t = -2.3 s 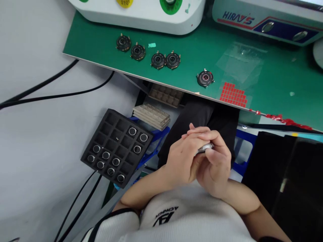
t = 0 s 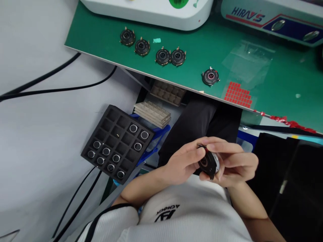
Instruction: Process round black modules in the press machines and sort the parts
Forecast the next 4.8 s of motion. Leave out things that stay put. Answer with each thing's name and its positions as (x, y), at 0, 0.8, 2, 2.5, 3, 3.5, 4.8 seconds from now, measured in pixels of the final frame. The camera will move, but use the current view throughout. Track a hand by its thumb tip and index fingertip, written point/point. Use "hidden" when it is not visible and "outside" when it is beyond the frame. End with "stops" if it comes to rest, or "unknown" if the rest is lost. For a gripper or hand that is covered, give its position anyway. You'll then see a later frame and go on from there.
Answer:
round black watch module: (208, 162) (212, 162) (261, 123) (251, 125) (255, 123) (281, 63) (277, 62)
round black watch module: (210, 77) (210, 77) (210, 77) (209, 76) (211, 76) (256, 48) (249, 58)
left hand: (208, 148)/(217, 154) (212, 146)/(219, 155) (223, 85)/(228, 74) (206, 84)/(214, 74) (207, 83)/(211, 79) (263, 50)/(258, 43) (250, 61)/(249, 55)

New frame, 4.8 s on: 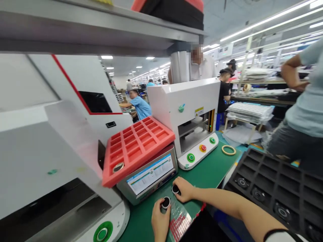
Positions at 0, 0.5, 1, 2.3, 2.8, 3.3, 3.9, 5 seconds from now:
round black watch module: (166, 203) (166, 205) (168, 203) (165, 202) (165, 202) (165, 202) (165, 202) (57, 213)
round black watch module: hidden hidden hidden (56, 213) hidden hidden hidden (153, 227)
round black watch module: hidden (186, 132) (186, 132) (186, 132) (186, 131) (187, 129) (194, 185) hidden
left hand: (167, 205)/(165, 201) (171, 203)/(168, 201) (171, 201)/(168, 201) (62, 202)/(61, 203) unknown
right hand: (171, 193)/(172, 187) (173, 194)/(172, 187) (174, 196)/(172, 189) (197, 176)/(198, 177) (183, 130)/(183, 128) (186, 132)/(185, 129) (190, 191)/(186, 185) (178, 193)/(173, 186)

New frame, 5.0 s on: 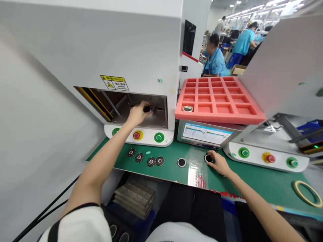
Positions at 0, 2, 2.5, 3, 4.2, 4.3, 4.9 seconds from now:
round black watch module: (209, 159) hidden (265, 125) (265, 125) hidden hidden hidden
round black watch module: (182, 162) (182, 162) (182, 162) (183, 163) (194, 191) (195, 193) (197, 192)

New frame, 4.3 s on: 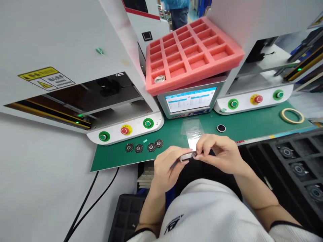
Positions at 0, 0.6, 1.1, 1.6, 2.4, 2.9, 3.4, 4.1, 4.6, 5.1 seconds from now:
round black watch module: (187, 156) (188, 155) (170, 132) (186, 137) (308, 147) (304, 146) stops
round black watch module: (221, 128) (221, 128) (221, 128) (221, 128) (221, 128) (221, 128) (214, 126) (194, 144) (197, 149) (194, 147)
small red sticker: hidden hidden hidden (175, 170) (171, 166) (170, 164) (174, 166) (182, 169) (183, 172) (180, 170)
left hand: (185, 159)/(192, 151) (187, 158)/(192, 150) (169, 136)/(169, 129) (185, 138)/(182, 132) (200, 146)/(196, 144) (187, 147)/(183, 147) (196, 148)/(197, 149) (195, 144)/(197, 143) (199, 150)/(202, 149) (195, 148)/(199, 147)
right hand: (196, 157)/(206, 159) (199, 156)/(206, 158) (182, 172)/(193, 169) (189, 157)/(195, 147) (316, 145)/(317, 146) (251, 128)/(253, 125) (212, 125)/(214, 121) (202, 145)/(205, 143) (207, 150)/(210, 150) (204, 147)/(205, 148)

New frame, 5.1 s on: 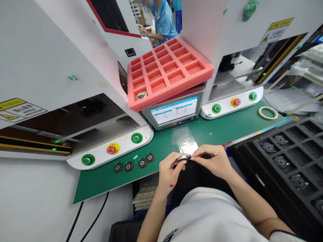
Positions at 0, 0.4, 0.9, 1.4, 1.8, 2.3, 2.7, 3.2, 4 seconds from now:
round black watch module: (184, 158) (185, 159) (183, 157) (182, 155) (164, 141) (170, 142) (192, 155) (296, 154) hidden
small red sticker: (171, 186) (172, 188) (173, 186) (177, 186) (167, 170) (172, 174) (174, 185) (171, 177) (168, 168)
left hand: (185, 160)/(188, 157) (186, 160)/(188, 158) (184, 159)/(186, 155) (181, 158)/(183, 154) (163, 141)/(164, 141) (169, 142)/(169, 141) (195, 154)/(190, 151) (193, 148)/(191, 149) (165, 155)/(168, 159)
right hand: (192, 157)/(193, 159) (194, 158)/(200, 163) (192, 156)/(196, 155) (192, 157)/(198, 164) (172, 180)/(183, 172) (172, 180)/(182, 167) (193, 160)/(191, 147) (296, 146)/(297, 146) (174, 162)/(173, 161)

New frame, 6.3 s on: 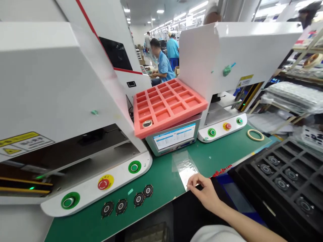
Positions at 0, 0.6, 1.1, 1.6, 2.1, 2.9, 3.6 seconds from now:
round black watch module: hidden (196, 167) (230, 168) (229, 170) (229, 170) (224, 170) (217, 179)
small red sticker: hidden (192, 212) (222, 204) (219, 207) (219, 208) (206, 197) (213, 229)
right hand: (189, 185)/(196, 189) (225, 171)/(234, 174) (241, 174)/(252, 175) (236, 175)/(249, 174) (236, 175)/(247, 173) (228, 175)/(224, 166) (219, 182)/(217, 175)

